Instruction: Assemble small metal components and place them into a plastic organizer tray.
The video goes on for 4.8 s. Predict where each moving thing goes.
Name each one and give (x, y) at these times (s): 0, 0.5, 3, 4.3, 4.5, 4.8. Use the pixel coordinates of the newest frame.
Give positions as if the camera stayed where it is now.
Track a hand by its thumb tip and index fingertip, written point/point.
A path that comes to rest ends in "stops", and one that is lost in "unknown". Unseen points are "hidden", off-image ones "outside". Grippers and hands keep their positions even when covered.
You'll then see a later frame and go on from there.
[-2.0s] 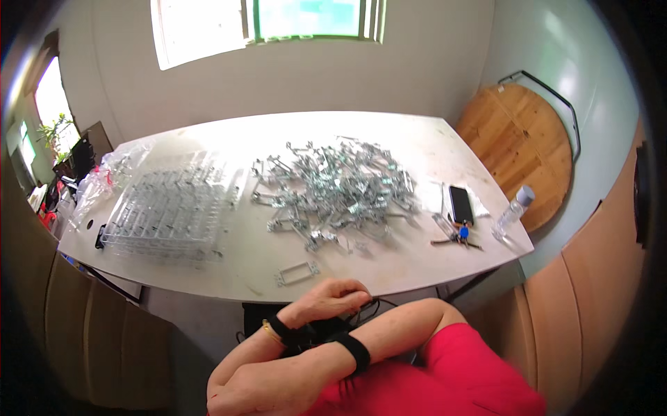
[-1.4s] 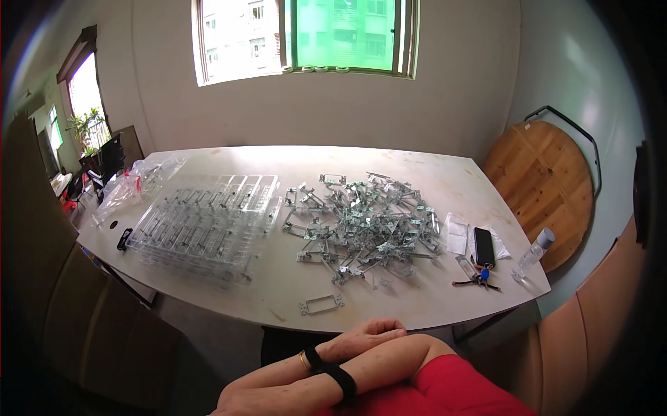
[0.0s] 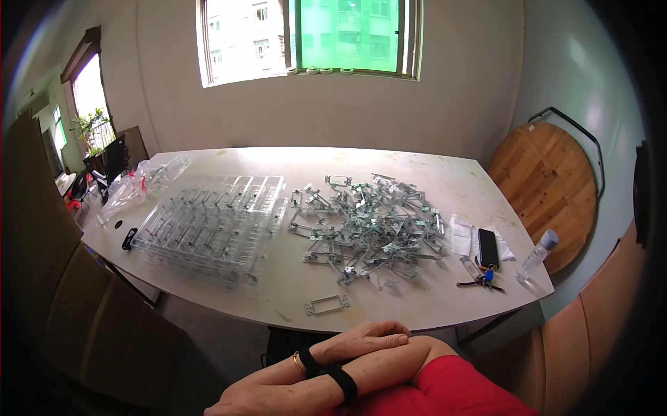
left hand: (407, 339)/(403, 346) (409, 342)/(404, 346) (397, 352)/(403, 346) (307, 290)/(304, 290) (307, 302)/(306, 295) (317, 310)/(319, 304)

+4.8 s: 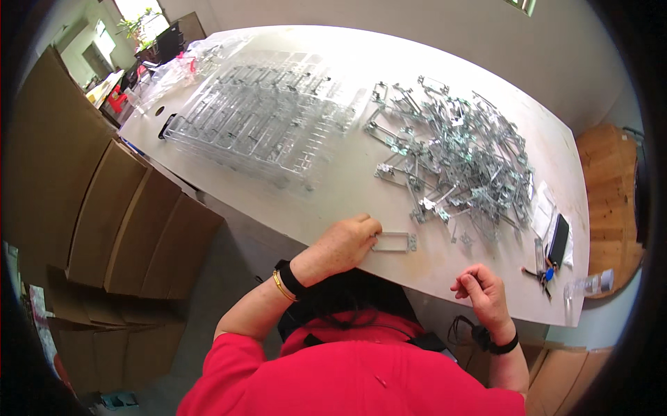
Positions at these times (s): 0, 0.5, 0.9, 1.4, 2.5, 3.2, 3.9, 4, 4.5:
rectangular metal bracket: (392, 242) (363, 226) (336, 184) (311, 145) (317, 173) stops
rectangular metal bracket: hidden hidden hidden hidden hidden (396, 218) (390, 225) (400, 229) (408, 260)
left hand: (374, 241)/(377, 233) (362, 232)/(364, 220) (295, 161)/(292, 154) (300, 159)/(298, 151) (397, 210)/(399, 192) (388, 233)/(392, 221) (383, 242)/(378, 226) (386, 243)/(381, 230) (375, 235)/(373, 223)

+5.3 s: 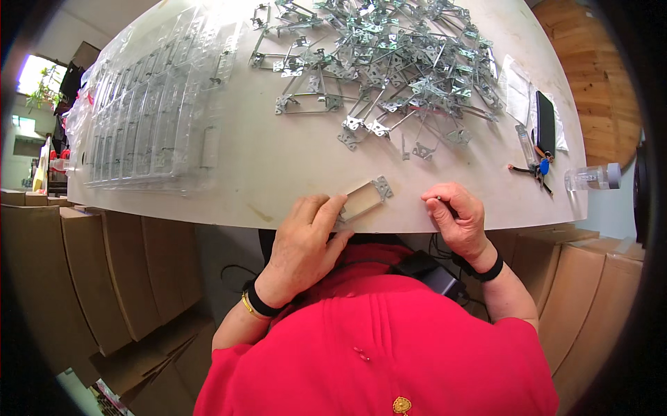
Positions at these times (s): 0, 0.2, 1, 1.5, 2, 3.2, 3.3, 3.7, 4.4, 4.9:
rectangular metal bracket: (362, 202) (365, 201) (347, 178) (369, 196) stops
thin metal pin tool: (442, 201) (442, 200) (429, 194) (421, 190) (414, 179) (410, 183) (411, 183) (409, 183) (411, 185) (412, 196)
left hand: (342, 226)/(342, 197) (340, 235)/(349, 196) (335, 201)/(340, 189) (350, 201)/(349, 184) (350, 190)/(350, 179) (353, 191)/(349, 180) (353, 190)/(349, 179) (355, 191)/(349, 180) (353, 190)/(342, 182) (352, 187)/(340, 181)
right hand: (429, 201)/(429, 198) (430, 200)/(428, 194) (431, 189)/(425, 181) (424, 194)/(417, 184) (420, 182)/(414, 171) (411, 183)/(413, 179) (411, 184)/(412, 178) (411, 184)/(411, 178) (412, 186)/(416, 180) (407, 197)/(412, 191)

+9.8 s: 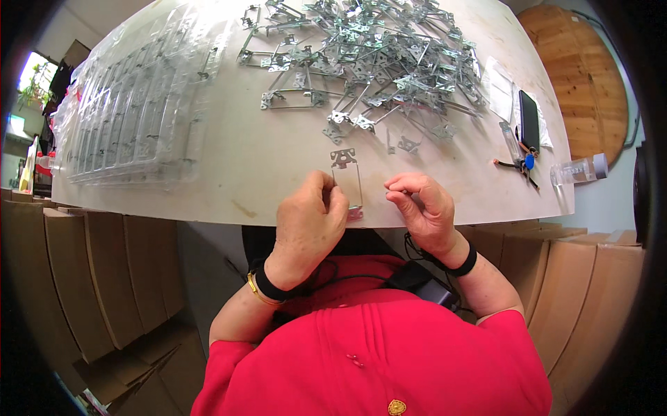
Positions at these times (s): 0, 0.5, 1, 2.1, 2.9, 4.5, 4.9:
rectangular metal bracket: (347, 185) (341, 184) (342, 184) (358, 203) stops
left hand: (338, 189)/(332, 189) (325, 184)/(327, 167) (351, 200)/(335, 167) (358, 217)/(357, 183) stops
right hand: (386, 199)/(394, 190) (388, 195)/(383, 181) (389, 192)/(384, 178) (394, 189)/(399, 182) stops

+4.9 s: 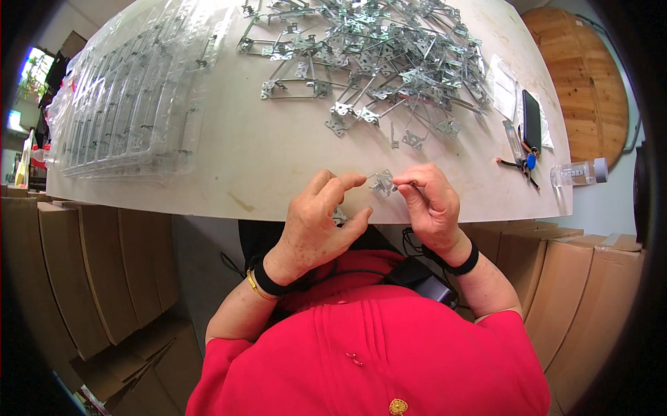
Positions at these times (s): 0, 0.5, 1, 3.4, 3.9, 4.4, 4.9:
rectangular metal bracket: (361, 199) (362, 201) (362, 201) (361, 201) (361, 201) (360, 191) (352, 183)
left hand: (362, 213)/(361, 178) (361, 216)/(364, 182) (361, 216)/(365, 182) (363, 214)/(365, 181) (362, 214)/(364, 181) (354, 204)/(354, 178) (331, 181)/(333, 177)
right hand: (399, 186)/(398, 180) (402, 178)/(400, 168) (399, 174)/(398, 166) (388, 178)/(392, 170) (389, 176)/(393, 169) (394, 175)/(393, 171) (384, 187)/(386, 181)

